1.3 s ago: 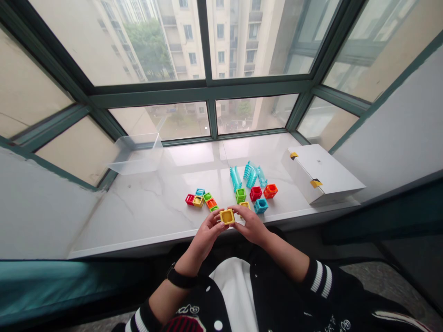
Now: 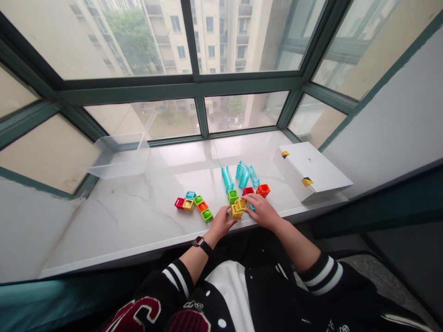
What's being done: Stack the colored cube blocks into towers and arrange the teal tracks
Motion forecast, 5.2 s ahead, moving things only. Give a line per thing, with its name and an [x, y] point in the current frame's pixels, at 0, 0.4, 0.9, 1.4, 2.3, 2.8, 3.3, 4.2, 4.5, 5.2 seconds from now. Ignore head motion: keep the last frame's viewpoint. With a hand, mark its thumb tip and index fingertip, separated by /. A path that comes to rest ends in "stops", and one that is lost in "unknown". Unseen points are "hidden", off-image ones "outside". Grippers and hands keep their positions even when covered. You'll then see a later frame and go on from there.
green cube block: [207, 216] [207, 216] [207, 216] [207, 216] [207, 216] [207, 216] [206, 217] [208, 216] [216, 211] [223, 202]
left hand: [237, 221]/[233, 207] [234, 218]/[233, 209] [235, 218]/[234, 208] [235, 218]/[234, 208] [210, 217]/[209, 209] [207, 221]/[207, 210] [205, 221]/[206, 212] [208, 214]/[211, 208] [218, 209]/[221, 208] [225, 202]/[222, 205]
right hand: [245, 209]/[240, 199] [242, 209]/[236, 200] [241, 210]/[234, 200] [241, 210]/[235, 201] [241, 210]/[235, 200] [242, 209]/[237, 196] [234, 214]/[225, 209] [213, 227]/[206, 212] [221, 216]/[215, 201] [228, 209]/[222, 196]

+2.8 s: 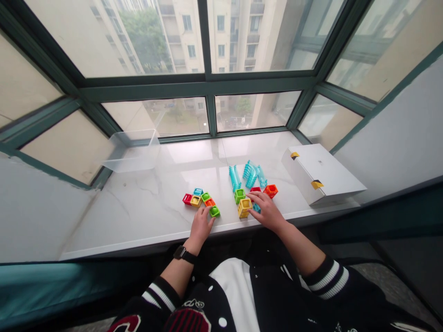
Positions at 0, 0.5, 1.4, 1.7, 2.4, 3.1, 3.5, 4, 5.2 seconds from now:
green cube block: [215, 211] [214, 213] [217, 211] [226, 207] [233, 200] [244, 183] [243, 186] [242, 189] [241, 191]
left hand: [213, 217]/[213, 207] [211, 218]/[212, 209] [215, 210]/[219, 205] [226, 206]/[228, 205] [234, 199]/[229, 203] [233, 195]/[232, 184] [237, 203]/[234, 192] [237, 202]/[238, 194] [237, 203]/[238, 195]
right hand: [249, 208]/[245, 195] [241, 212]/[233, 206] [220, 224]/[215, 208] [229, 213]/[224, 198] [236, 207]/[231, 193] [250, 188]/[245, 177] [248, 190]/[242, 180] [247, 192]/[241, 183] [246, 195]/[240, 186]

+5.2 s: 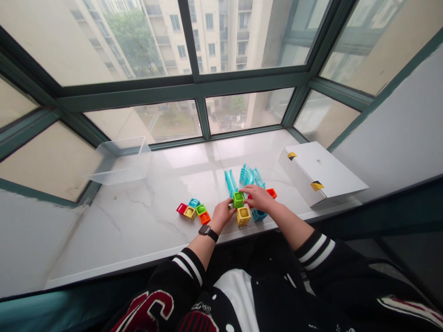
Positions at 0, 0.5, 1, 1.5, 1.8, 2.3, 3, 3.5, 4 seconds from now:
red cube block: [181, 209] [181, 209] [181, 209] [181, 209] [181, 209] [184, 210] [192, 222] [183, 232] [189, 230]
left hand: [235, 210]/[236, 201] [231, 210]/[231, 196] [192, 221]/[191, 215] [185, 229]/[184, 222] [188, 220]/[186, 210] [190, 220]/[195, 213] [196, 231]/[202, 223] [184, 233]/[186, 225] [187, 235]/[181, 220]
right hand: [244, 201]/[238, 192] [244, 201]/[238, 192] [245, 201]/[238, 192] [252, 195]/[245, 187] [258, 207]/[251, 202] [218, 243]/[207, 228] [212, 245]/[202, 226] [212, 244]/[203, 226] [200, 242]/[197, 216]

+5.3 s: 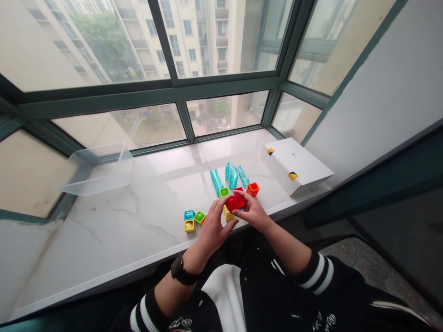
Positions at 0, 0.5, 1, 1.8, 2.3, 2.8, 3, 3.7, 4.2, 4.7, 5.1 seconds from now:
red cube block: [235, 203] [247, 190] [240, 191] stops
left hand: [237, 219]/[231, 198] [215, 216]/[214, 202] [182, 231]/[181, 222] [184, 233]/[184, 226] [185, 235]/[184, 227] [186, 236]/[185, 228] [186, 237]/[185, 229] [186, 238]/[185, 229] [187, 237]/[186, 229] [191, 229]/[190, 220] [194, 227]/[193, 218]
right hand: [233, 212]/[233, 191] [243, 195]/[247, 181] [237, 195]/[240, 183] [238, 196]/[241, 185] [238, 196]/[241, 186] [238, 196]/[242, 185] [239, 196]/[242, 186] [238, 196]/[243, 186] [238, 196]/[243, 186] stops

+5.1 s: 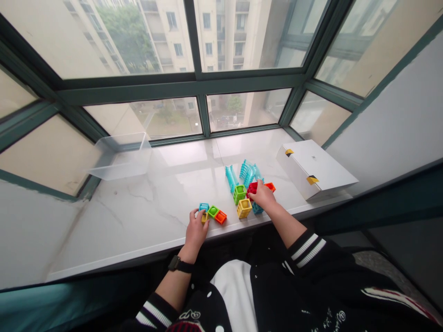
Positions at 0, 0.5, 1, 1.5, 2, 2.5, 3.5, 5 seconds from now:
yellow cube block: [204, 218] [201, 221] [193, 222] [201, 216] [229, 219] [256, 199] [249, 202] [250, 201]
left hand: [207, 220]/[205, 211] [204, 222]/[205, 212] [195, 223]/[191, 210] [201, 219]/[197, 208] [227, 227]/[223, 209] [239, 216]/[235, 202] [243, 211]/[242, 201] [243, 211]/[242, 201]
right hand: [251, 194]/[257, 182] [256, 193]/[262, 176] [264, 192]/[264, 178] [245, 213]/[238, 207] [232, 224]/[226, 205] [257, 204]/[255, 190] [251, 206]/[247, 193] [251, 206]/[246, 193]

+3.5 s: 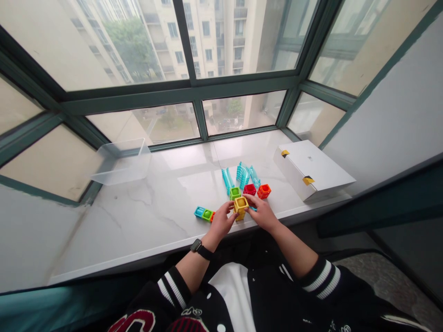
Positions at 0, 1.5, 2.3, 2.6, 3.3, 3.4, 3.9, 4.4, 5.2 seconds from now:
orange cube block: [213, 218] [213, 218] [213, 218] [213, 218] [213, 218] [213, 218] [210, 217] [198, 221] [212, 211]
green cube block: [207, 215] [207, 215] [207, 215] [207, 215] [207, 215] [207, 215] [205, 218] [193, 221] [198, 218]
left hand: [238, 213]/[237, 203] [238, 213]/[237, 203] [237, 213]/[237, 202] [237, 213]/[237, 202] [203, 222]/[205, 208] [206, 223]/[211, 208] [206, 220]/[211, 213] [204, 221]/[204, 211] [214, 213]/[214, 204]
right hand: [246, 208]/[242, 195] [246, 208]/[241, 195] [246, 211]/[240, 198] [246, 210]/[241, 199] [247, 211]/[242, 196] [248, 211]/[245, 195] [253, 206]/[249, 204] [214, 222]/[209, 213] [230, 217]/[226, 204]

